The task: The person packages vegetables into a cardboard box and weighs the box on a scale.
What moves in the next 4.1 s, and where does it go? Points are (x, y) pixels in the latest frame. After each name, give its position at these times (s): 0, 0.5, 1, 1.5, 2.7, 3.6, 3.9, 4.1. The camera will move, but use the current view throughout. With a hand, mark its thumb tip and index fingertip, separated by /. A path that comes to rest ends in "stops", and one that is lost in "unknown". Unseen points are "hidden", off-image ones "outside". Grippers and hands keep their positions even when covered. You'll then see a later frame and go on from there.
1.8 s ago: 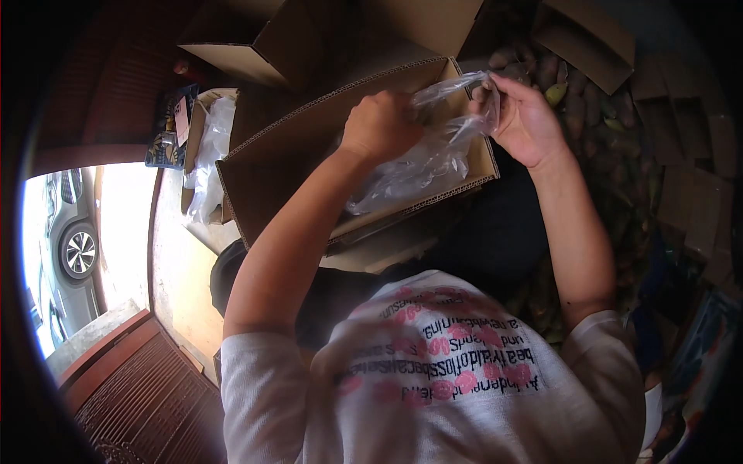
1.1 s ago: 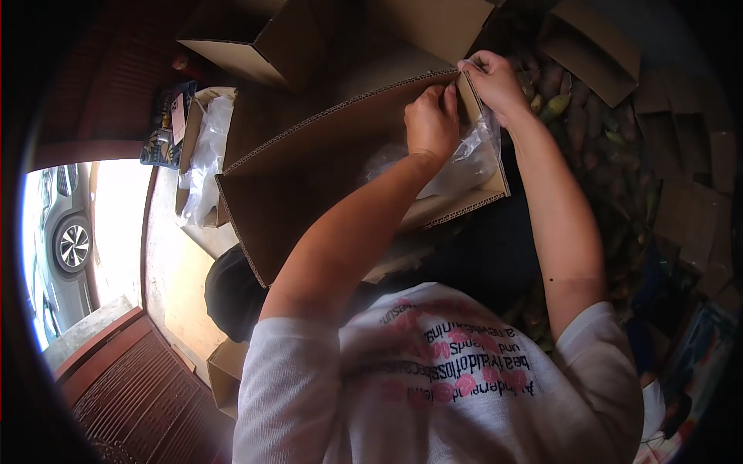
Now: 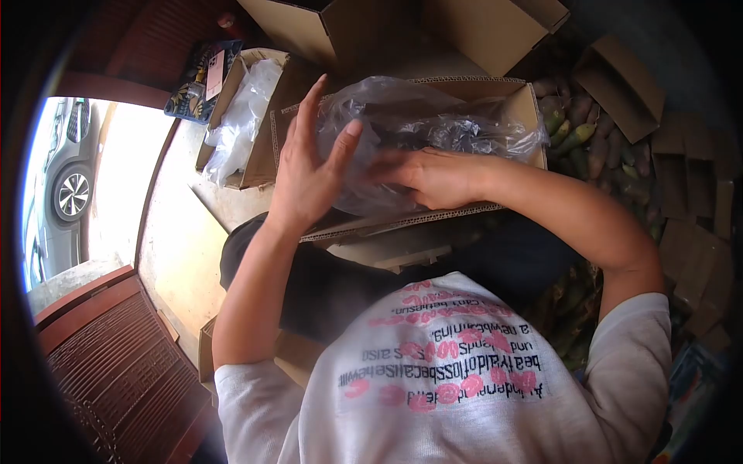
clear plastic bag: (406, 133) (424, 140) (387, 162) (347, 184) (400, 147) (393, 147) (363, 151) (331, 152)
smooth green radish: hidden hidden hidden hidden (593, 240) (666, 158) (518, 107) (412, 138)
left hand: (364, 132)/(318, 82) (381, 156)/(331, 105) (317, 152)/(331, 112) (276, 130)/(271, 121) (248, 149)/(242, 140) (262, 145)/(260, 133) (282, 142)/(287, 148) (273, 144)/(289, 134)
right hand: (414, 194)/(364, 182) (385, 221)/(365, 196) (400, 160)/(402, 158) (383, 171)/(383, 163) (588, 259)/(602, 247) (669, 201)/(672, 163) (578, 161)/(541, 93) (457, 155)/(449, 126)

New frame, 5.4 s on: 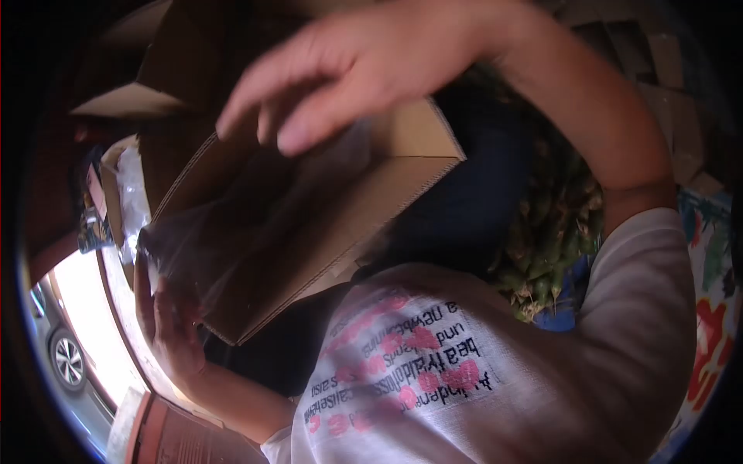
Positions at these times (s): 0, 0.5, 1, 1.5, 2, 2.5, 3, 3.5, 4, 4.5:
clear plastic bag: (250, 215) (261, 183) (254, 183) (249, 186) (249, 186) (249, 186) (249, 186) (249, 186) (284, 203) (269, 198)
green radish with a pale tapered root: hidden (517, 137) (511, 129) (584, 132) (568, 189) (557, 207) (614, 156) outside (304, 146) (301, 154)
left hand: (153, 288)/(144, 258) (168, 302)/(148, 270) (171, 295)/(146, 269) (139, 297)/(109, 291) (594, 172)/(574, 165) (556, 178)/(553, 179) (604, 61)/(582, 22) (227, 226)/(202, 169) (201, 222)/(195, 215) (259, 273)/(260, 268)
right hand: (286, 155)/(238, 126) (522, 143)/(533, 125) (514, 148)/(528, 129) (575, 136)/(579, 119) (549, 203)/(573, 171) (551, 234)/(560, 193) (623, 152)/(611, 143) (582, 97)/outside (313, 183)/(303, 123) (303, 198)/(305, 128)

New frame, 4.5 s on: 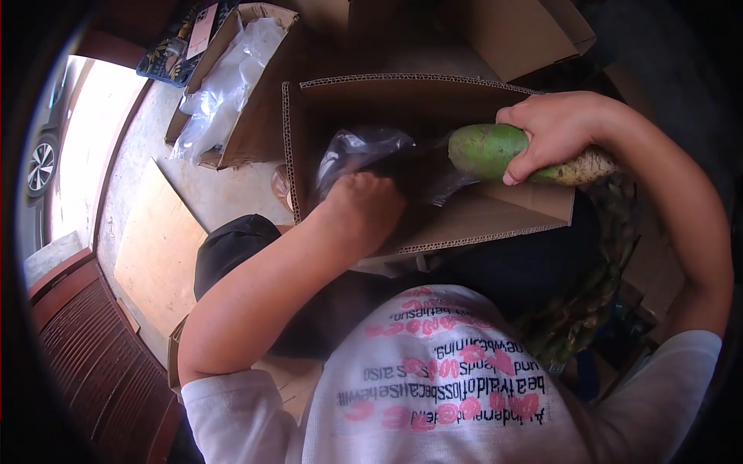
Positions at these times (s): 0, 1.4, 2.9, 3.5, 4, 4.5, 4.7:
clear plastic bag: (389, 160) (396, 177) (377, 169) (391, 165) (405, 158) (438, 176) (452, 170)
green radish with a pale tapered root: (520, 154) hidden (377, 169) (394, 156) (391, 150) (456, 171) hidden
left hand: (372, 214)/(372, 211) (362, 205)/(373, 198) (374, 217)/(371, 220) (375, 216)/(371, 217) (392, 202)/(391, 204) (381, 221)/(388, 218) (372, 237)/(375, 231)
right hand: (515, 183)/(520, 139) (369, 134)/(362, 121) (387, 176)/(374, 172) (425, 153)/(421, 148) (411, 148)/(413, 137) (657, 219)/(659, 206) (574, 293)/(589, 283)

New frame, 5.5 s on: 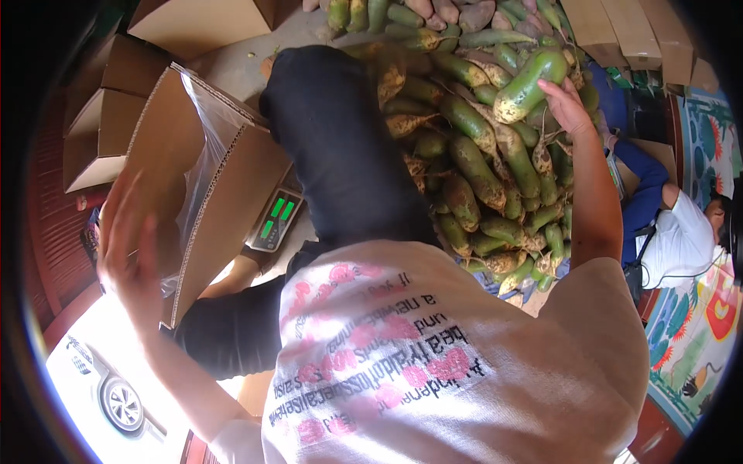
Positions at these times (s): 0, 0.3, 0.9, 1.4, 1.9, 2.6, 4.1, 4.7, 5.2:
clear plastic bag: (197, 180) (197, 180) (197, 180) (197, 180) (197, 180) (197, 180) (177, 233) (161, 231) (168, 229)
green radish with a blunt white end: (531, 85) (524, 81) (505, 98) (503, 88) (518, 1) (514, 17) (206, 194) (215, 187) (221, 186)
left hand: (145, 217)/(146, 178) (395, 81)/(412, 45) (482, 20)/(476, 28) outside (477, 76)/(463, 79) (486, 58)/(481, 26) (152, 293)/(159, 293) (137, 291)/(127, 278) (143, 290)/(137, 281)
right hand: (539, 81)/(535, 67) (548, 69)/(507, 55) (524, 85)/(481, 69) (514, 35)/(463, 54) outside outside (212, 186)/(186, 193) (220, 161)/(202, 154) (228, 170)/(220, 148)

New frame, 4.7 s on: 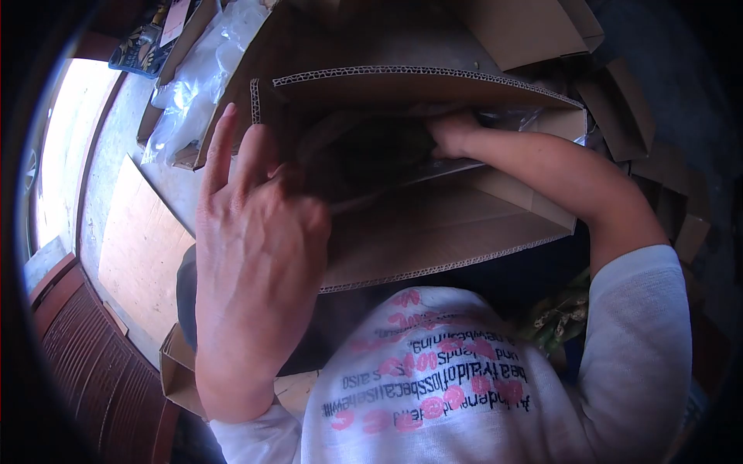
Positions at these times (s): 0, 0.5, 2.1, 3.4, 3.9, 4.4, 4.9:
clear plastic bag: (377, 151) (377, 156) hidden (386, 129) stops
green radish with a blunt white end: (389, 142) (394, 148) (371, 125) hidden hidden hidden hidden
thick mud-stained green radish: hidden hidden hidden (579, 308) (605, 313) (600, 302) (627, 288)
left hand: (312, 210)/(321, 171) (313, 214)/(321, 191) unknown
right hand: (436, 144)/(424, 111) (433, 158)/(436, 126) unknown

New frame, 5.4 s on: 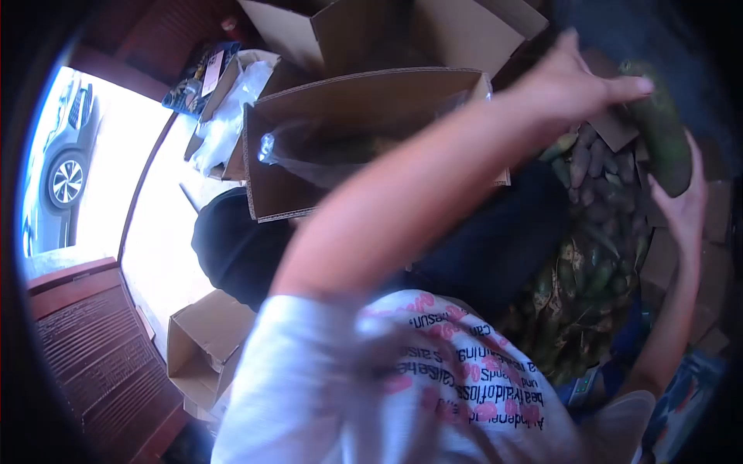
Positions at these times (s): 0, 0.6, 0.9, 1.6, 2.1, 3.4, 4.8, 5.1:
clear plastic bag: (342, 148) (346, 172) (321, 163) (322, 152) (381, 162) (452, 171) stops
thick mud-stained green radish: (659, 128) (369, 130) (342, 153) hidden hidden hidden hidden hidden
left hand: (645, 96)/(587, 54) (293, 199)/(294, 202) (284, 193)/(283, 200) (291, 167)/(289, 179) (294, 190)/(303, 180) (403, 183)/(430, 165) (617, 242)/(602, 247) (613, 230)/(602, 224)
right hand: (660, 177)/(681, 131) (408, 131)/(401, 104) (354, 164)/(352, 137) (374, 177)/(347, 158) (482, 121)/(468, 86) (544, 284)/(552, 275) (600, 302)/(581, 272) (600, 289)/(596, 259)

